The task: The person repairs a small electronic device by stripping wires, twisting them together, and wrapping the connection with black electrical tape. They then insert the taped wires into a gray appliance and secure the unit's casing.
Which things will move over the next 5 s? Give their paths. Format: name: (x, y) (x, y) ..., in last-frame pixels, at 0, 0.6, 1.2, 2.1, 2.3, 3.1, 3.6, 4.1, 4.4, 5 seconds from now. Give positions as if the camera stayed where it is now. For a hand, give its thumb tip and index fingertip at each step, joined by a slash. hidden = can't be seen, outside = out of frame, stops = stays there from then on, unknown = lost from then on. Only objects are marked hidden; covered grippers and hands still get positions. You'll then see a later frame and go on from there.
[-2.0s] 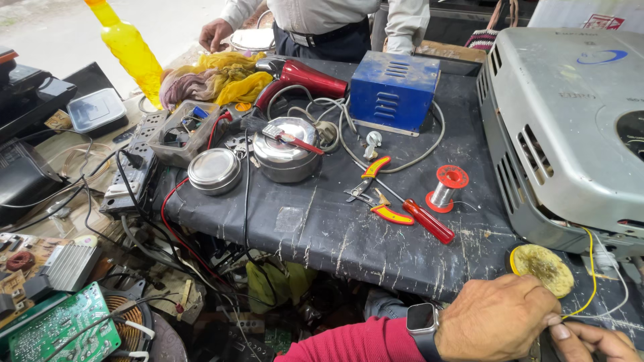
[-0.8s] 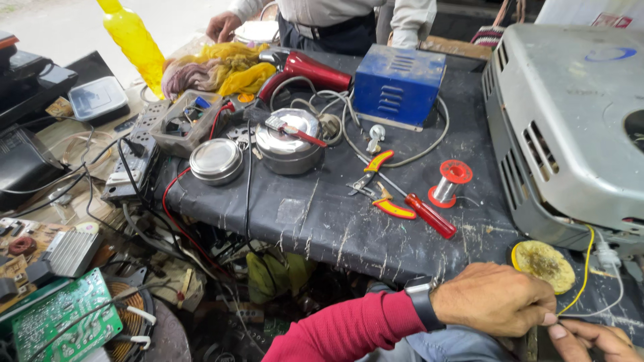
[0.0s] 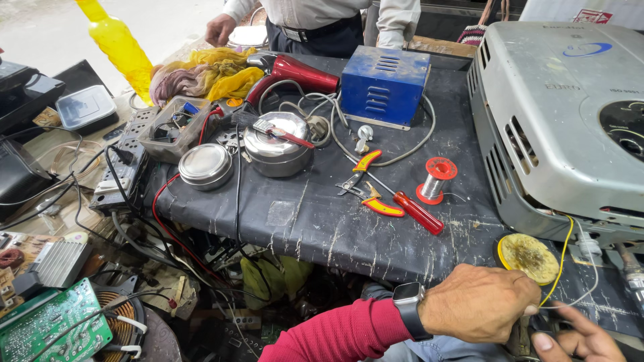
black electrical tape roll: (537, 324) (554, 342) (529, 322) (540, 335) (541, 337) (541, 341) (410, 268) (342, 225) (353, 221) (353, 221)
yellow and white wire pair: (576, 267) (596, 291) (563, 279) (597, 297) (583, 291) (580, 288) (597, 294) (597, 294) (597, 294) (603, 294)
left hand: (527, 316)/(520, 306) (541, 360)/(529, 330) (536, 349)/(520, 306) outside/(521, 300) outside/(521, 302) outside/(515, 301) (427, 293)/(400, 235) (369, 241)/(363, 218) (381, 235)/(364, 212) (559, 306)/(574, 299)
right hand: (542, 331)/(558, 315) outside/(584, 335) outside outside outside outside outside outside outside (592, 327)/(624, 330)

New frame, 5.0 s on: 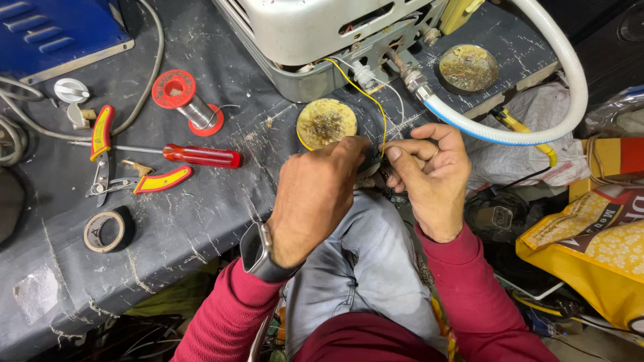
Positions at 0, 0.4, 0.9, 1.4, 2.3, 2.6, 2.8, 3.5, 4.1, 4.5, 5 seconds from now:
yellow and white wire pair: (390, 110) (389, 114) (379, 119) (380, 115) (383, 121) (380, 122) (374, 121) (373, 119) (378, 120) stops
left hand: (356, 160)/(363, 144) (370, 167)/(370, 148) (364, 167)/(358, 159) (360, 172)/(354, 158) (365, 191)/(359, 187) (361, 195)/(356, 193) (356, 196)/(359, 192) (354, 186)/(349, 183) (363, 186)/(353, 180) (363, 186)/(348, 178) (363, 184)/(357, 186)
right hand: (395, 149)/(416, 133) (386, 160)/(416, 139) (384, 169)/(416, 148) (378, 161)/(391, 126) (372, 171)/(390, 141) (373, 179)/(388, 144) (371, 184)/(390, 151) (372, 183)/(405, 155) (375, 178)/(402, 161) (371, 178)/(398, 161) (387, 190)/(417, 149)

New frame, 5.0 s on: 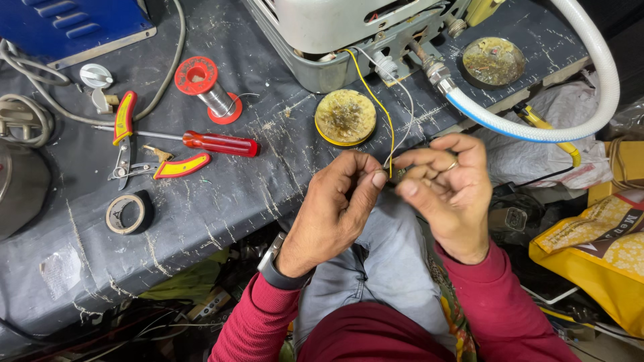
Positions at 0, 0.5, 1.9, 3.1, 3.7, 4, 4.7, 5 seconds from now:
yellow and white wire pair: (399, 114) (399, 119) (406, 117) (406, 110) (398, 108) (402, 101) (386, 92) (386, 77)
left hand: (381, 177)/(375, 179) (384, 180)/(381, 180) (399, 175)/(388, 171) (387, 171)/(386, 168) (388, 172)/(387, 173) (384, 171)/(385, 175) (364, 169)/(364, 171) (376, 181)/(369, 160)
right hand: (405, 183)/(437, 142) (398, 191)/(445, 165) (413, 174)/(455, 156) (408, 178)/(455, 159) (403, 153)/(420, 120) (403, 147)/(409, 116) (391, 143)/(405, 122) (276, 221)/(272, 201)

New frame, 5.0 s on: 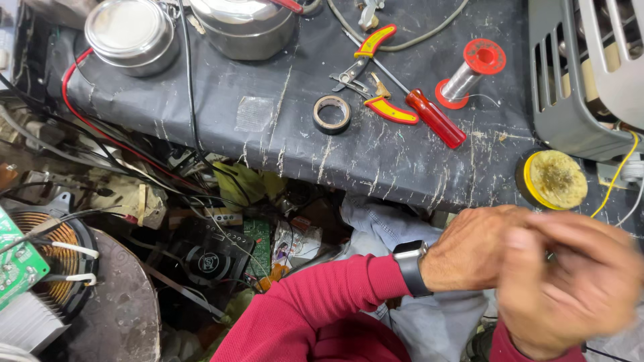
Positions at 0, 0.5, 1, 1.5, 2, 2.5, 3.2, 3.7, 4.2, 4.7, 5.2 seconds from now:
black electrical tape roll: (331, 115) (313, 107) (570, 293) (556, 324) (558, 320) (550, 315) (562, 285) (575, 275) (572, 270) stops
yellow and white wire pair: (624, 186) (600, 191) outside outside outside outside outside outside outside (641, 219) (635, 212)
left hand: (528, 257)/(533, 236) (516, 236)/(516, 227) (516, 255)/(522, 245) (543, 291)/(564, 269) (511, 298)/(584, 316) (533, 302)/(559, 299) (552, 284)/(583, 253) (560, 254)/(593, 218) (559, 259)/(590, 223) (558, 264)/(582, 241) (556, 245)/(572, 243)
right hand: (476, 225)/(497, 209) (314, 123)/(323, 114) (583, 325)/(561, 304) (562, 359)/(561, 342) (587, 319)/(551, 297) (603, 331)/(586, 294) (550, 310)/(580, 293) (583, 301)/(616, 301) (577, 294)/(620, 301) (572, 290)/(608, 290) (600, 284)/(621, 274)

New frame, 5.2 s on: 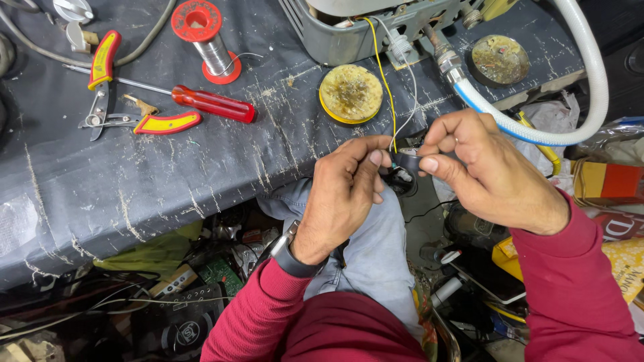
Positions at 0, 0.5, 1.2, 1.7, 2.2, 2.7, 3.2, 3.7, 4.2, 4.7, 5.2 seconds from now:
black electrical tape roll: (406, 160) (410, 158) (418, 156) (415, 157) (413, 157) (405, 150) hidden hidden hidden hidden (378, 133)
yellow and white wire pair: (402, 95) (416, 99) (422, 92) (424, 95) (413, 93) (401, 93) (407, 75) (411, 73) (414, 71) (410, 69) (388, 51)
left hand: (379, 154)/(391, 143) (391, 157)/(400, 147) (396, 155)/(411, 143) (396, 152)/(403, 139) (396, 164)/(394, 142) (392, 167)/(382, 147) (393, 157)/(385, 119) (393, 156)/(375, 122) (395, 149)/(380, 116) (389, 146)/(376, 117) (366, 150)/(355, 100)
right hand: (427, 164)/(437, 145) (429, 163)/(439, 143) (433, 162)/(429, 134) (426, 163)/(421, 140) (422, 166)/(432, 136) (409, 150)/(423, 126) (417, 132)/(424, 109) (401, 122)/(405, 109) (396, 107)/(398, 102) (402, 113)/(402, 114) (390, 128)/(389, 124)

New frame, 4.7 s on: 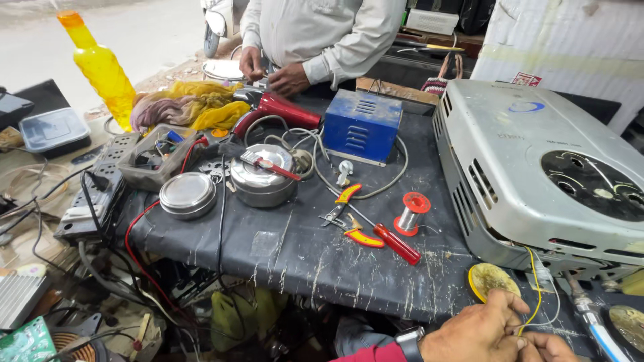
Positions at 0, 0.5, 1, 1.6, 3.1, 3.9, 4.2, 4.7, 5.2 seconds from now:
black electrical tape roll: hidden (511, 325) (523, 356) (520, 361) (505, 356) (516, 348) (522, 321) (525, 317) (546, 325)
yellow and white wire pair: (547, 293) (540, 272) (563, 313) (555, 313) (539, 299) (550, 308) (551, 308) (558, 307) (554, 292)
left hand: (520, 340)/(513, 311) (504, 329)/(506, 289) (524, 344)/(521, 310) (517, 346)/(511, 310) (507, 344)/(493, 302) (527, 340)/(514, 294) (529, 346)/(527, 307) (529, 345)/(510, 294) (523, 338)/(510, 293)
right hand: (524, 328)/(523, 330) (525, 326)/(523, 323) (531, 352)/(530, 350) (529, 360)/(531, 358) (508, 346)/(511, 340) (523, 341)/(527, 331) (538, 344)/(519, 333) (551, 340)/(518, 326) (588, 339)/(543, 316)

